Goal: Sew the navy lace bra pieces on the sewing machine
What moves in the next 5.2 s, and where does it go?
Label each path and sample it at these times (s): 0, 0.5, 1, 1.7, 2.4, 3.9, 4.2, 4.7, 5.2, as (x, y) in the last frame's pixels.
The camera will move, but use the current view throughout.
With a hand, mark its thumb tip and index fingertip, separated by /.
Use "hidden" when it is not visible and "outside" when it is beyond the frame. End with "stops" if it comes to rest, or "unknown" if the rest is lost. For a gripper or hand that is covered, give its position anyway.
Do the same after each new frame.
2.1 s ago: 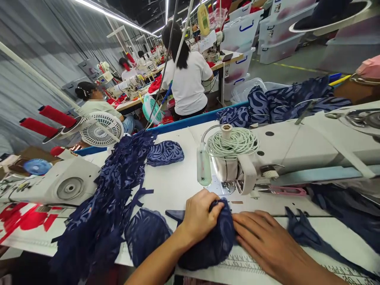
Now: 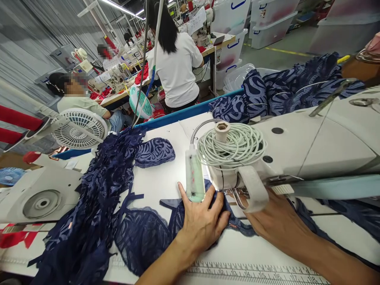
navy lace bra: (190, 222) (193, 220) (194, 219) (193, 220) (194, 217) (194, 211) (193, 210) (195, 207) (199, 206)
left hand: (227, 210)/(224, 194) (226, 210)/(223, 191) (227, 212)/(224, 193) (203, 228)/(219, 224) (221, 222)/(231, 215) (204, 205)/(220, 199) (212, 205)/(221, 205) (213, 201)/(224, 195) (213, 206)/(224, 204)
right hand: (250, 203)/(236, 202) (254, 201)/(238, 190) (257, 199)/(239, 187) (249, 240)/(239, 229) (243, 245)/(231, 233) (269, 221)/(232, 215) (258, 223)/(228, 221) (262, 219)/(230, 212) (257, 226)/(230, 216)

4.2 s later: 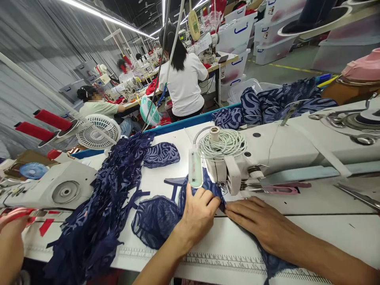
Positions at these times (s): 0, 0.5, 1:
left hand: (212, 201)/(220, 202) (213, 197)/(222, 193) (212, 202)/(222, 201)
right hand: (251, 217)/(225, 214) (256, 215)/(227, 207) (251, 220)/(226, 210)

